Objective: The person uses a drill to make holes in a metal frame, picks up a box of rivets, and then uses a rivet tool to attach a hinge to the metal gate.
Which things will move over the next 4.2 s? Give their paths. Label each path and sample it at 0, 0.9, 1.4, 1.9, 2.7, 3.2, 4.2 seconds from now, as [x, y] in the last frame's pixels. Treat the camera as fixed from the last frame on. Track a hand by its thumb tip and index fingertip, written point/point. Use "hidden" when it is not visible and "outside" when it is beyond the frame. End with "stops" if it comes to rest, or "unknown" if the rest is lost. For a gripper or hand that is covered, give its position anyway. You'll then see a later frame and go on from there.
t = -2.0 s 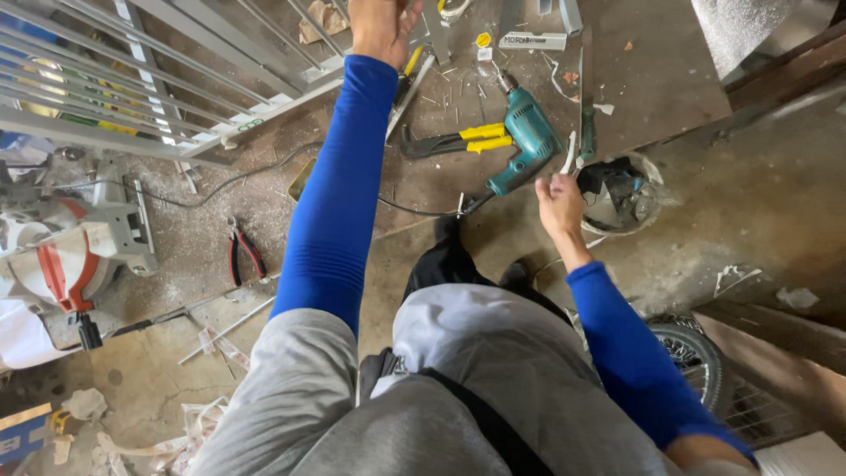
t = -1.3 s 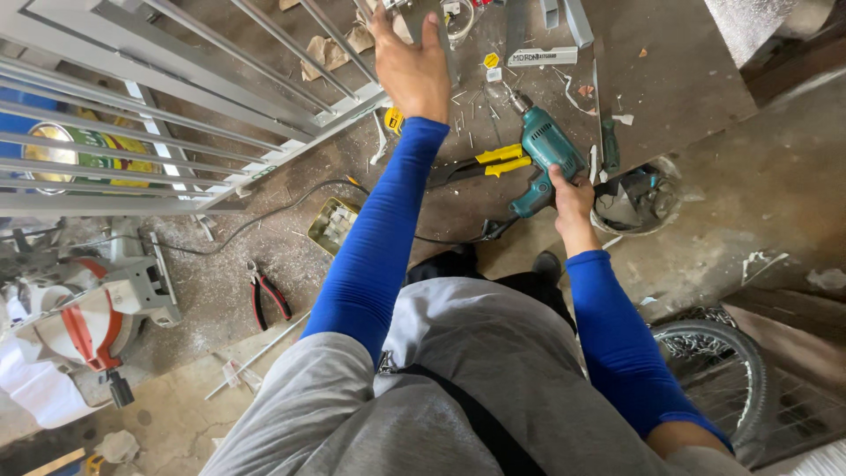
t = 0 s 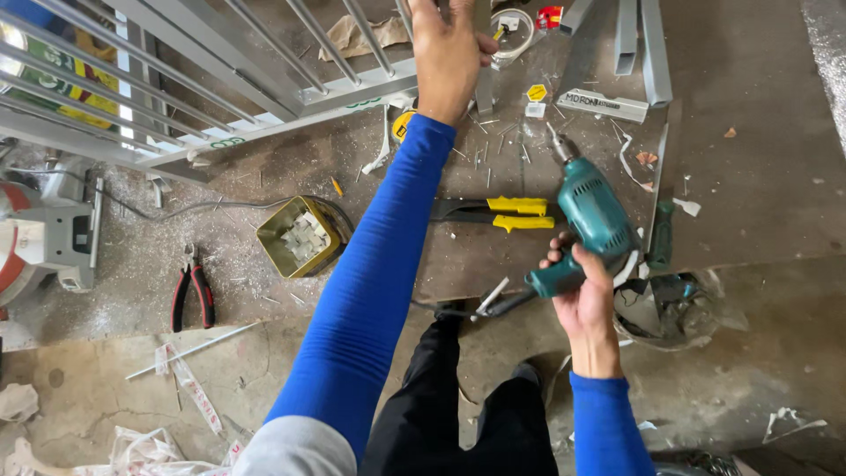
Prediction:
teal electric drill: [591, 216] [535, 155] [539, 144] [564, 186] [561, 194] [612, 225] [610, 235]
silver barred metal gate: [211, 59] [215, 64] [217, 66] [222, 62] [191, 31] [158, 0] outside
right hand: [577, 247]/[565, 236] [508, 222]/[531, 205] [511, 219]/[546, 192] [534, 253]/[552, 237] [537, 264]/[559, 237] [581, 274]/[595, 247] [578, 294]/[594, 263]

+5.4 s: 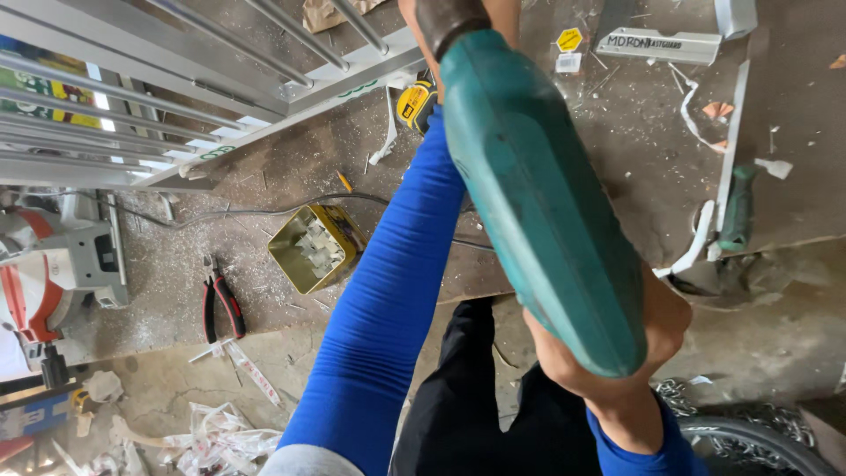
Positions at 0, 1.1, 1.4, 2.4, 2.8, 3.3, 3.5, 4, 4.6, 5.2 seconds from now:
teal electric drill: [535, 198] [520, 177] [522, 186] [538, 162] [526, 153] [493, 160] [486, 159] [476, 152] [502, 146] [503, 149]
silver barred metal gate: [178, 77] [175, 65] [167, 63] [173, 68] [183, 63] [182, 63] [181, 65] [164, 51] [119, 34] [125, 31]
left hand: [506, 74]/[509, 55] [524, 47]/[522, 16] [524, 31]/outside [509, 14]/outside [508, 17]/outside [505, 26]/outside [505, 31]/outside [505, 20]/outside outside outside
right hand: [538, 280]/[571, 241] [509, 267]/[538, 237] [512, 275]/[540, 245] [528, 244]/[548, 219] [514, 238]/[541, 201] [519, 231]/[560, 196] [514, 236]/[563, 195] [489, 239]/[534, 205] [499, 236]/[536, 222] [494, 236]/[534, 200]

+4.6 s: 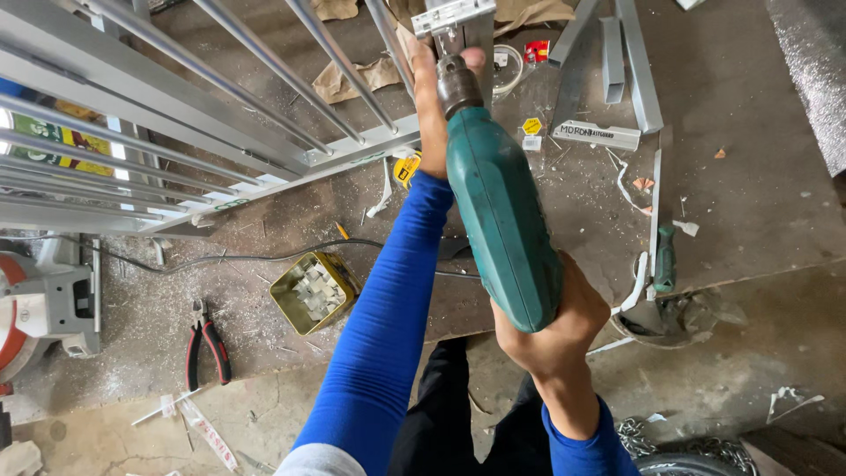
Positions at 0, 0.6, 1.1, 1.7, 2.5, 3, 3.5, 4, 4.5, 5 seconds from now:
silver barred metal gate: [198, 116] [200, 113] [198, 117] [198, 120] [207, 118] stops
left hand: [472, 85]/[423, 41] [461, 94]/[427, 50] [468, 93]/[426, 49] [472, 95]/[418, 50] [468, 88]/[424, 45] [483, 98]/[427, 49] stops
right hand: [499, 276]/[525, 266] [496, 276]/[524, 250] [493, 274]/[522, 248] [492, 274]/[517, 256] [513, 267]/[540, 254] [521, 261]/[550, 244] [508, 272]/[532, 258] [498, 277]/[508, 263] [499, 274]/[514, 254] [493, 273]/[516, 251]

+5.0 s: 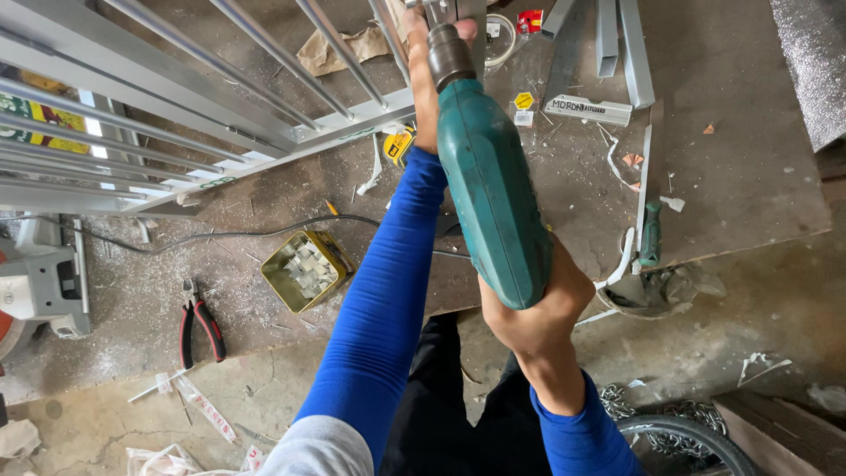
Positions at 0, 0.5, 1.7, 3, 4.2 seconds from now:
left hand: [474, 68]/[420, 17] [474, 67]/[424, 17] [472, 67]/[434, 20] [470, 70]/[443, 25] [468, 74]/[452, 32]

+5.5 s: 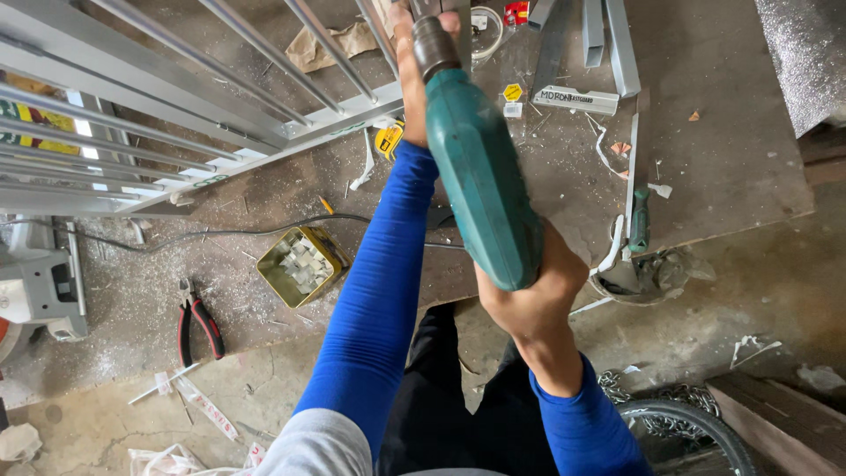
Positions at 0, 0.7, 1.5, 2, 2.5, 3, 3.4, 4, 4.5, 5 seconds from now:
teal electric drill: [478, 175] [482, 175] [474, 176] [477, 174] [473, 175] [477, 173] [481, 172] [602, 225] [581, 214] [566, 198]
left hand: [458, 58]/[409, 13] [459, 52]/[412, 10] [461, 58]/[425, 15] [462, 60]/[431, 18] [460, 61]/[435, 22] [458, 64]/[437, 26] [458, 73]/[436, 31] [456, 150]/[429, 109] [414, 247]/[414, 237] [266, 188]/[290, 171]
right hand: [481, 236]/[505, 216] [487, 238]/[512, 218] [485, 235]/[506, 224] [493, 233]/[520, 218] [487, 231]/[517, 208] [498, 228]/[524, 209] [504, 226]/[526, 203] [602, 266]/[585, 253] [585, 226]/[578, 240] [564, 217]/[576, 263]

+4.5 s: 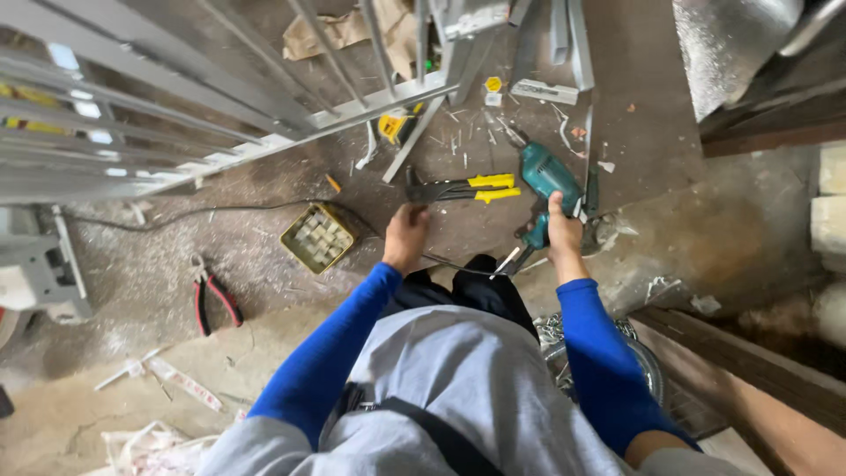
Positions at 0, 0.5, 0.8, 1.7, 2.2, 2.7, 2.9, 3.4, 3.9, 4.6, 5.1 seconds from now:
silver barred metal gate: [211, 77] [218, 69] [275, 63] [228, 64] [231, 41] [194, 53] [228, 35] [260, 15] [292, 29] outside outside
crumpled tan rag: [346, 29] [346, 29] [346, 29] [346, 29] [346, 29] [346, 29] [346, 29] outside [266, 9] [266, 9] hidden
left hand: [424, 215]/[422, 207] [282, 168]/[299, 151] [282, 144]/[301, 135] [222, 92]/[258, 93] [228, 89]/[257, 89] [214, 79]/[244, 77] [230, 89]/[255, 90] [256, 119]/[277, 116] [280, 122]/[293, 118] [125, 474]/outside outside
right hand: [554, 192]/[548, 203] [540, 186]/[546, 221] [442, 202]/[459, 207] [379, 71]/[385, 62] [354, 62]/[363, 51] [317, 78]/[321, 61] [315, 70]/[311, 59] [314, 29]/[311, 3] [348, 196]/[350, 186] [204, 393]/[183, 365] outside

